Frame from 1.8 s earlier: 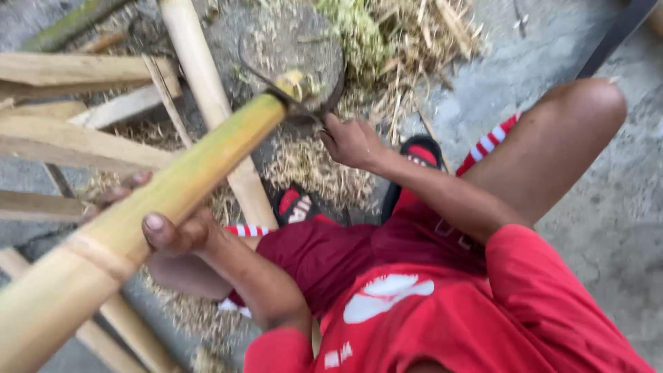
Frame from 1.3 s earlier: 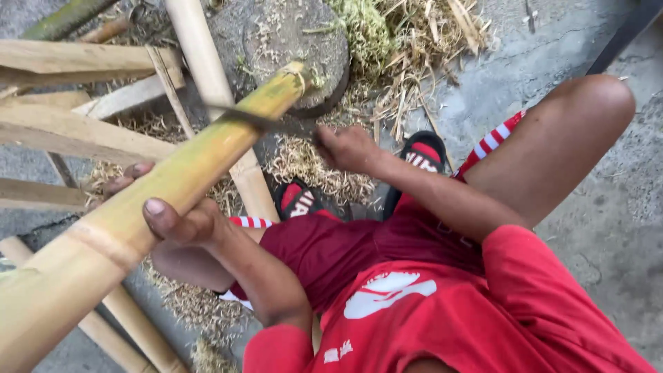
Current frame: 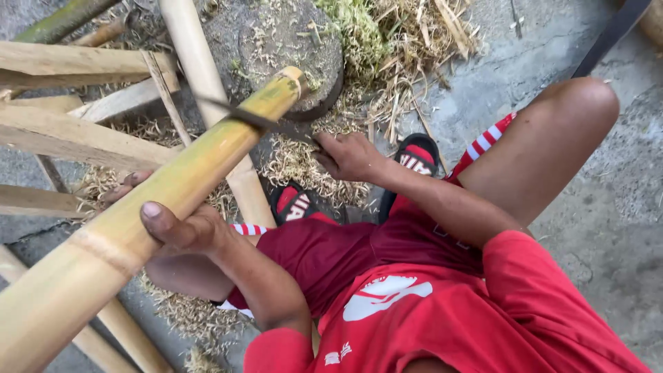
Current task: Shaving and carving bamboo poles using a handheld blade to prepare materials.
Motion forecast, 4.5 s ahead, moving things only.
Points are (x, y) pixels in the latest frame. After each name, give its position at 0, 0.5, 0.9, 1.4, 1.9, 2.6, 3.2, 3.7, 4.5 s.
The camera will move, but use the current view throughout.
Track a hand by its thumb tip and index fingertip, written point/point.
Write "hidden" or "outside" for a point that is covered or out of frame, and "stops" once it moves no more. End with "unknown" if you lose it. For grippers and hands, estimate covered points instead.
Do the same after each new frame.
thick yellow-green bamboo pole: (166, 195) (162, 185) (161, 187) (161, 191) (161, 188) (163, 186) (231, 218) (278, 236) (202, 203)
long dark knife: (282, 128) (302, 96) (315, 83) (283, 127) (325, 90) (322, 86) (351, 69) (371, 47) (341, 76)
left hand: (151, 201)/(94, 198) (141, 198)/(89, 202) (148, 196)/(93, 187) (149, 197)/(87, 194) (144, 197)/(84, 195) (153, 203)/(81, 204) (240, 265)/(187, 245) (296, 289)/(254, 265) (200, 232)/(143, 225)
right hand: (320, 148)/(326, 137) (326, 128)/(334, 124) (333, 123)/(337, 121) (322, 139)/(330, 132) (336, 115)/(347, 111) (340, 124)/(349, 119) (363, 108)/(354, 90) (369, 48)/(360, 36) (345, 113)/(336, 102)

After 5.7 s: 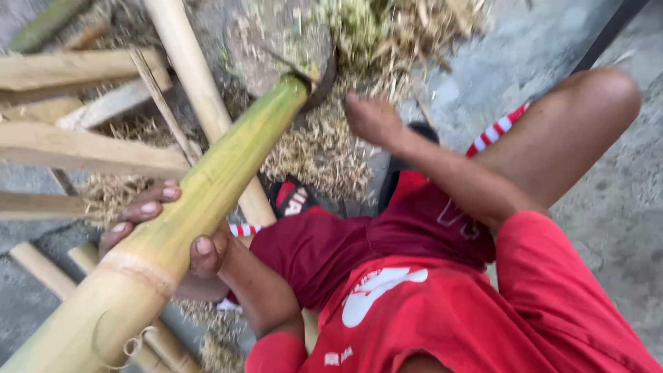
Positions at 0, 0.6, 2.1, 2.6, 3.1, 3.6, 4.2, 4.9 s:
thick yellow-green bamboo pole: (190, 214) (185, 211) (180, 205) (179, 214) (177, 218) (174, 212) stops
long dark knife: (321, 85) (316, 90) (292, 100) (314, 84) (292, 119) (308, 93) (286, 107) (292, 108)
left hand: (197, 234)/(118, 231) (201, 240)/(124, 226) (197, 243)/(121, 232) (188, 237)/(111, 233) (185, 239)/(112, 237) (177, 236)/(99, 234) (175, 243)/(101, 242) (179, 241)/(104, 243)
right hand: (346, 117)/(350, 114) (338, 119)/(343, 120) (327, 131)/(332, 128) (338, 120)/(343, 113) (323, 134)/(331, 132) (337, 123)/(340, 121) (320, 138)/(325, 133) (323, 137)/(329, 137)

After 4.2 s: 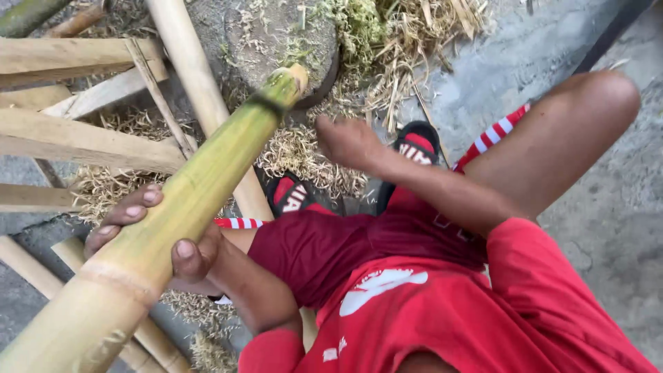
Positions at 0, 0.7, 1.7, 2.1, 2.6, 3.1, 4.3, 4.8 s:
thick yellow-green bamboo pole: (174, 216) (177, 218) (179, 224) (174, 224) (177, 208) (177, 212) (175, 214) (182, 228)
long dark knife: (290, 113) (296, 114) (315, 99) (295, 115) (283, 123) (300, 116) (311, 103) (315, 110)
left hand: (179, 245)/(105, 243) (183, 244)/(107, 244) (187, 241)/(111, 239) (173, 236)/(97, 236) (175, 235)/(104, 234) (171, 235)/(102, 233) (168, 237)/(95, 236) (176, 240)/(105, 240)
right hand: (322, 144)/(327, 139) (326, 143)/(331, 144) (340, 127)/(344, 125) (325, 138)/(332, 137) (322, 149)/(327, 147) (334, 139)/(336, 132) (335, 136)/(340, 135) (338, 135)/(342, 135)

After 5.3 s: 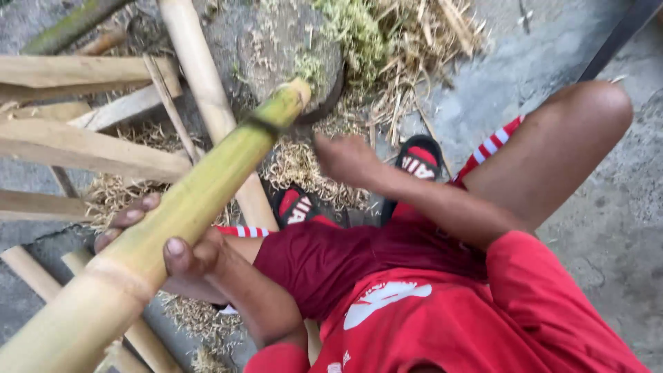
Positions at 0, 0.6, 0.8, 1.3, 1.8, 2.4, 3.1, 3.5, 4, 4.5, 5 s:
thick yellow-green bamboo pole: (176, 218) (175, 211) (172, 213) (173, 212) (168, 209) (171, 208) (168, 201) (166, 194) (160, 207) stops
long dark knife: (287, 133) (327, 90) (278, 123) (292, 116) (324, 85) (302, 103) (312, 93) (320, 81) (319, 85) (321, 81) (304, 98)
left hand: (170, 231)/(98, 231) (169, 231)/(98, 229) (176, 234)/(104, 233) (169, 234)/(93, 229) (156, 232)/(76, 234) (155, 224)/(74, 227) (150, 211)/(75, 224) (147, 208)/(90, 210) (121, 223)/(61, 239) (150, 212)/(71, 248) (148, 215)/(76, 241)
right hand: (323, 146)/(327, 141) (346, 109)/(350, 108) (321, 137)/(328, 133) (331, 134)/(336, 124) (344, 108)/(349, 110) (337, 119)/(341, 118) (340, 112)/(343, 114) (343, 112)/(346, 112) (338, 114)/(346, 112) (344, 114)/(349, 114) (333, 122)/(339, 119)

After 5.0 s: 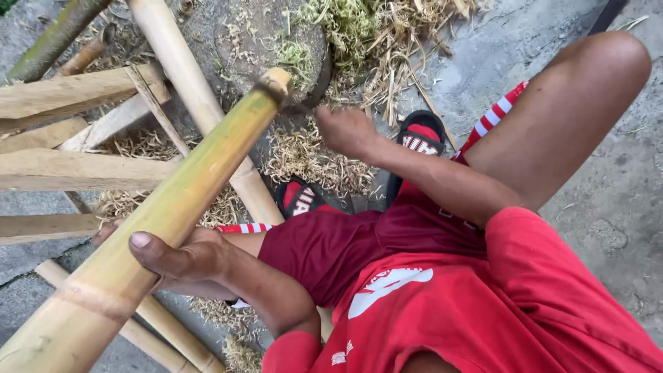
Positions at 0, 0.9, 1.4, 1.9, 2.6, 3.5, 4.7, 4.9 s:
long dark knife: (293, 104) (305, 102) (308, 93) (305, 92) (295, 99) (310, 80) (309, 86) (292, 111)
left hand: (139, 235)/(80, 264) (138, 236)/(105, 238) (139, 223)/(94, 248) (149, 243)/(90, 258) (151, 241)/(106, 237) (142, 238)/(102, 238) (149, 241)/(85, 253) (150, 239)/(86, 253)
right hand: (324, 124)/(330, 121) (327, 122)/(332, 119) (330, 121)/(334, 118) (325, 113)/(333, 117) (324, 120)/(329, 116) (331, 113)/(336, 112) (333, 109)/(339, 110) (329, 118)/(331, 115)

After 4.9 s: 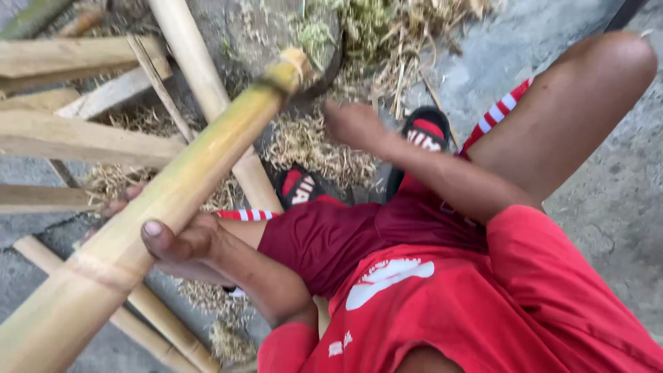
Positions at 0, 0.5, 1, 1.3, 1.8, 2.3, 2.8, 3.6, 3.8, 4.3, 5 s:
long dark knife: (296, 97) (308, 84) (276, 100) (278, 95) (316, 72) (321, 74) (302, 81) (270, 110) (301, 91) stops
left hand: (149, 219)/(80, 230) (145, 214)/(96, 223) (145, 214)/(109, 206) (140, 210)/(105, 210) (145, 210)/(108, 209) (144, 216)/(109, 208) (137, 215)/(97, 232) (139, 211)/(91, 231) (140, 210)/(94, 230) (137, 206)/(96, 229) (133, 207)/(92, 232)
right hand: (333, 106)/(336, 104) (328, 106)/(336, 107) (322, 116)/(329, 118) (325, 112)/(331, 113) (341, 94)/(346, 98) (340, 96)/(350, 96) (327, 111)/(331, 109) (316, 126)/(319, 122) (326, 108)/(331, 110) (328, 110)/(334, 108) (329, 115)/(335, 112)

